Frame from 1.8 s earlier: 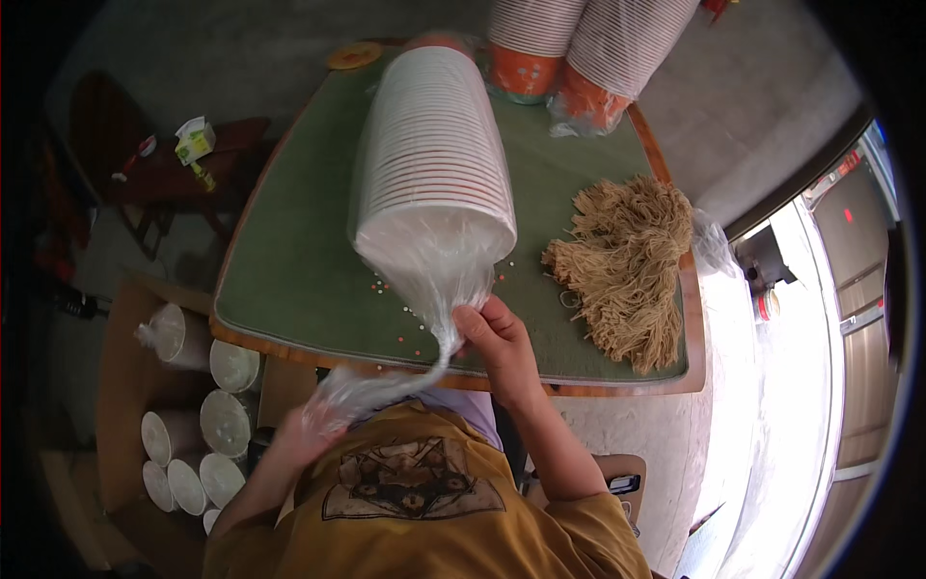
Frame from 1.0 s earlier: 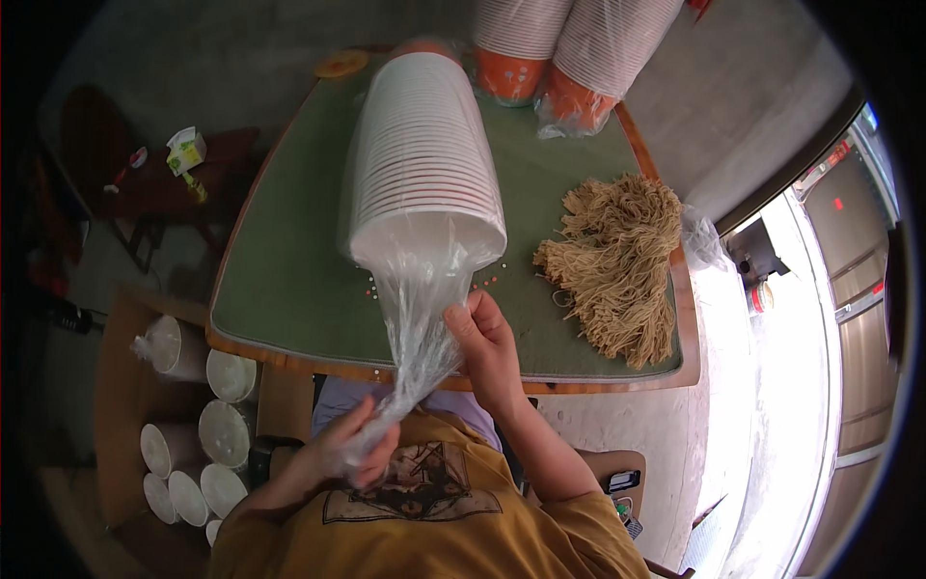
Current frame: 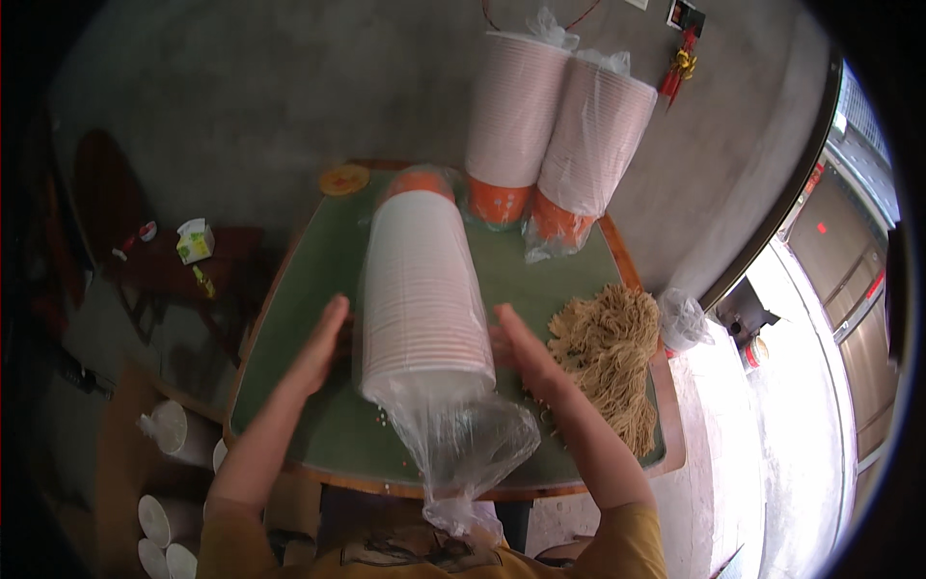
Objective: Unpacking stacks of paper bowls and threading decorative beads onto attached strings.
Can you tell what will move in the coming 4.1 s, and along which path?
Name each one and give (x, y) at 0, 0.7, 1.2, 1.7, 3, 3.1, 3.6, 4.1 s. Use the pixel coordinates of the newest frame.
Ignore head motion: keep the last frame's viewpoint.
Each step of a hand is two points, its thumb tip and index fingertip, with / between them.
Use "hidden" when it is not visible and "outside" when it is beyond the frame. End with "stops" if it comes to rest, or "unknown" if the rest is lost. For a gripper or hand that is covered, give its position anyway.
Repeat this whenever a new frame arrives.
clear plastic sleeve: (441, 405) (449, 334) (506, 158) (447, 163) (535, 93) (537, 74) (573, 10) (645, 37)
stack of orange paper bowls: (425, 333) (441, 285) (479, 254) (448, 307) (497, 250) stops
stack of orange paper bowls: (420, 227) (430, 134) (505, 109) (444, 185) (523, 138) stops
single orange paper bowl: (420, 182) (427, 55) (517, 59) (445, 135) (534, 102) stops
left hand: (339, 303)/(346, 302) (368, 221)/(369, 199) (472, 73)/(454, 32) (389, 292)/(392, 248) (496, 117)/(468, 79) (504, 91)/(473, 48) (536, 28)/(535, 9) (558, 29)/(572, 11)
right hand: (505, 314)/(489, 312) (490, 213)/(502, 167) (561, 117)/(567, 92) (490, 326)/(507, 256) (532, 159)/(568, 117) (535, 124)/(568, 83) (570, 39)/(564, 39) (649, 49)/(648, 45)

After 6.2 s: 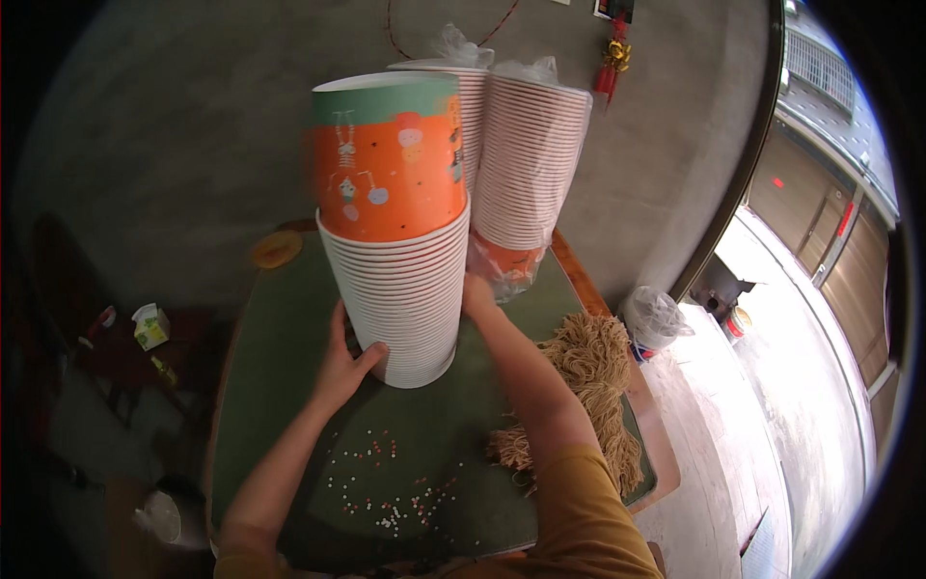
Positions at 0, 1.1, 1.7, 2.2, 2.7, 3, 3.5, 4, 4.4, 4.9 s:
stack of orange paper bowls: (409, 336) (382, 313) stops
stack of orange paper bowls: (394, 203) (391, 133) (474, 194) (444, 375) (510, 331) (510, 314) (502, 294) (494, 292) (496, 304) (496, 304)
single orange paper bowl: (389, 159) (394, 64) (482, 86) (445, 326) (520, 285) (516, 268) (502, 254) stops
left hand: (385, 346)/(344, 298) (360, 214)/(322, 138) (456, 309)/(341, 137) (430, 455)/(371, 354) (493, 419)/(436, 310) (488, 377)/(440, 303) (478, 349)/(440, 302) (462, 358)/(436, 324) (347, 357)/(324, 337) (372, 392)/(352, 369)
right hand: (439, 284)/(445, 268) (440, 169)/(449, 138) (591, 222)/(540, 172) (482, 417)/(491, 349) (545, 376)/(549, 325) (538, 350)/(548, 311) (524, 330)/(540, 295) (519, 325)/(535, 295) (534, 329)/(560, 302) (525, 249)/(534, 222)

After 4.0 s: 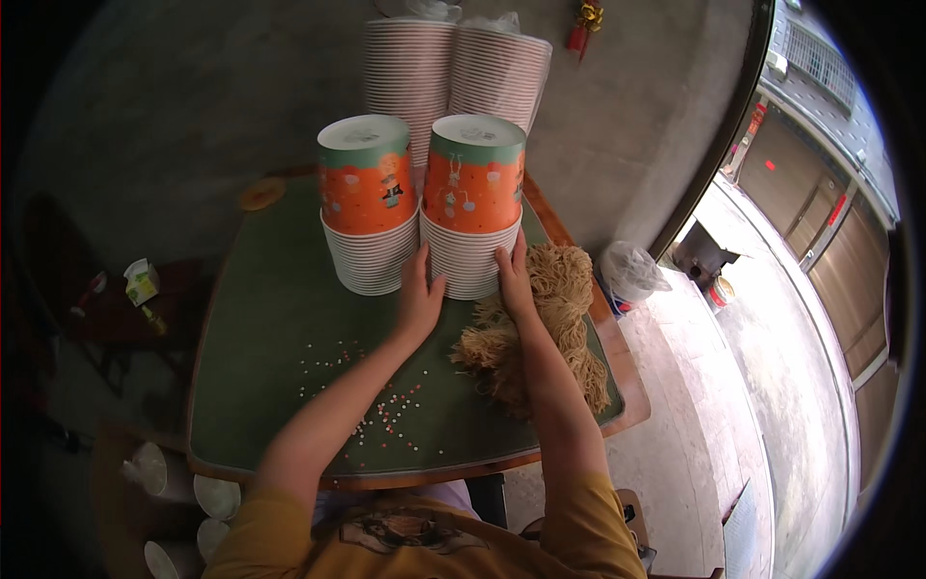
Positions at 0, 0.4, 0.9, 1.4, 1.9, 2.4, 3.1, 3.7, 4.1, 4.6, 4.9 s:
single orange paper bowl: (475, 177) (479, 177) (476, 177) (507, 76) (368, 293) (295, 298) (290, 299) (327, 338) (327, 329) (328, 330) (319, 324)
piece of twine: hidden hidden hidden hidden hidden hidden (407, 383) (351, 349) (351, 359) (356, 360) (349, 365)
left hand: (442, 274)/(418, 241) (334, 269)/(314, 251) (357, 308)/(340, 287) (347, 297)/(339, 281) (307, 336)/(306, 301) (305, 343)/(316, 317) (305, 336)/(311, 315) (303, 343)/(311, 325) (318, 368)/(328, 340) (324, 374)/(339, 341) (333, 372)/(347, 341)
right hand: (497, 246)/(515, 222) (510, 248)/(538, 227) (496, 162)/(505, 141) (573, 83)/(584, 69) (429, 358)/(429, 342) (510, 353)/(505, 340) (309, 417)/(313, 410) (357, 353)/(360, 353) (358, 369)/(363, 362) stops

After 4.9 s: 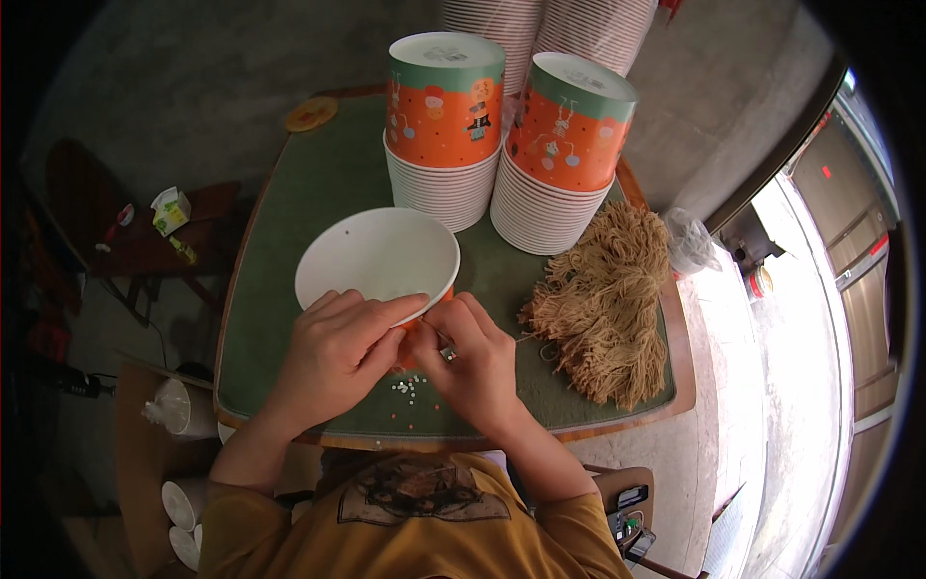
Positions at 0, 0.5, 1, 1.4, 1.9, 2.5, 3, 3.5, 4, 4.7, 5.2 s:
single orange paper bowl: (380, 272) (355, 291) (377, 292) stops
piece of twine: (414, 324) (406, 322) (435, 318) (432, 295) (450, 309) (470, 314) (470, 294) (470, 299) (461, 308) (460, 312) (460, 319)
left hand: (397, 333)/(418, 299) (399, 328)/(414, 320) (407, 300)/(402, 296) (436, 312)/(447, 285) (447, 310)/(453, 313) (461, 315)/(463, 322) (458, 303)/(458, 312) (447, 306)/(454, 298) (438, 308)/(446, 295) (441, 314)/(465, 285) (433, 318)/(438, 307)
right hand: (426, 328)/(435, 329) (421, 339)/(432, 333) (457, 314)/(467, 305) (446, 298)/(443, 303) (465, 313)/(455, 309) (491, 260)/(480, 264) (465, 320)/(481, 318) (448, 338)/(453, 320) (479, 327)/(478, 298) (453, 320)/(463, 311) (447, 325)/(462, 319)

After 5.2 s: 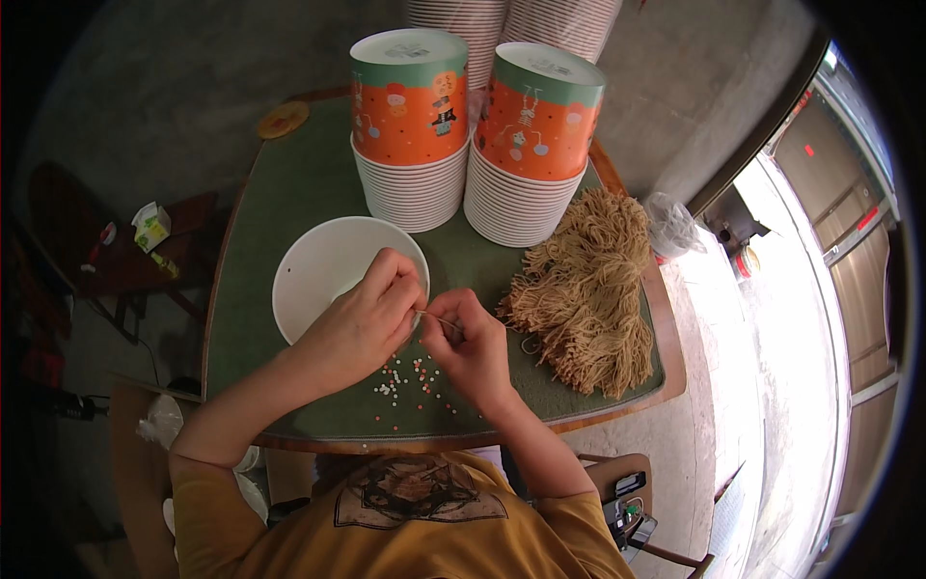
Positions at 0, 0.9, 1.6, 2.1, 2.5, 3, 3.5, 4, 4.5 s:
piece of twine: (434, 317) (420, 309) (431, 313) (417, 306) (425, 307) (421, 317) (420, 325) (418, 324) (412, 332)
left hand: (407, 317)/(411, 306) (410, 312)/(413, 280) (416, 308)/(420, 273) (408, 315)/(421, 275) (409, 310)/(412, 298) (404, 306)/(406, 304) (407, 302)/(407, 302) (409, 307)/(406, 307) (386, 353)/(392, 332)
right hand: (423, 323)/(437, 316) (420, 321)/(433, 318) (428, 322)/(441, 305) (422, 318)/(431, 306) (432, 317)/(437, 315) (430, 326)/(430, 325) (421, 337)/(426, 339) (417, 337)/(420, 325) (419, 342)/(416, 336)

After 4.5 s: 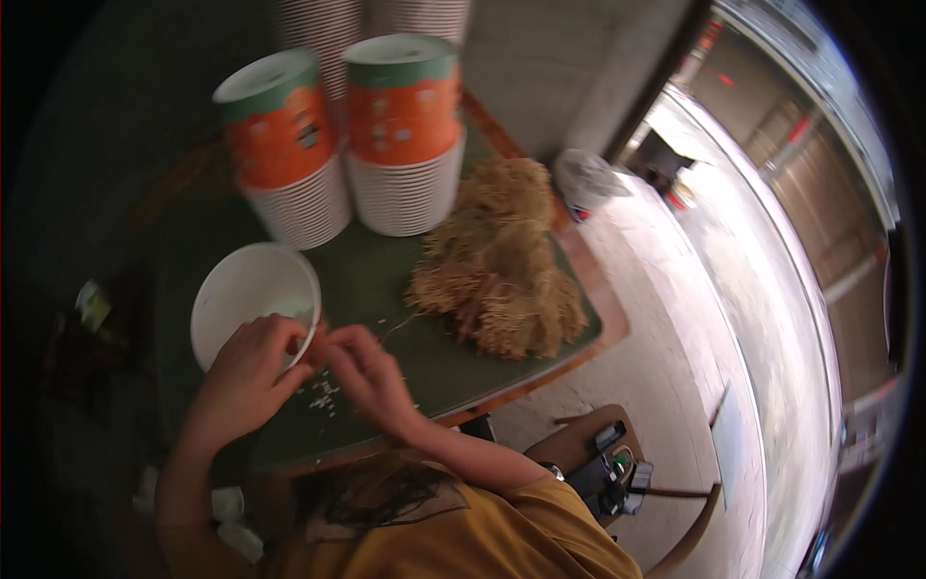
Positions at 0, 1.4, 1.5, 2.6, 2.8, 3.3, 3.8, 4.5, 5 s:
single orange paper bowl: (258, 310) (253, 289) (251, 290) (239, 327) (233, 322) (233, 322) (233, 322) (221, 323) (220, 324)
piece of twine: (321, 340) (276, 423) (276, 423) (294, 296) (288, 295) (289, 304) (285, 302) (264, 299) (261, 302)
left hand: (301, 365)/(301, 345) (244, 349)/(258, 352) (244, 348)/(258, 351) (199, 339)/(195, 343) (185, 348)/(178, 339) (317, 393)/(315, 380) (296, 394)/(288, 381) (249, 370)/(251, 335) (253, 372)/(254, 332)
right hand: (331, 348)/(328, 343) (303, 470)/(301, 469) (303, 470)/(301, 469) (419, 274)/(398, 274) (366, 271)/(349, 265) (340, 310)/(332, 296) (322, 390)/(319, 382) (288, 357)/(297, 351) (281, 355)/(292, 348)

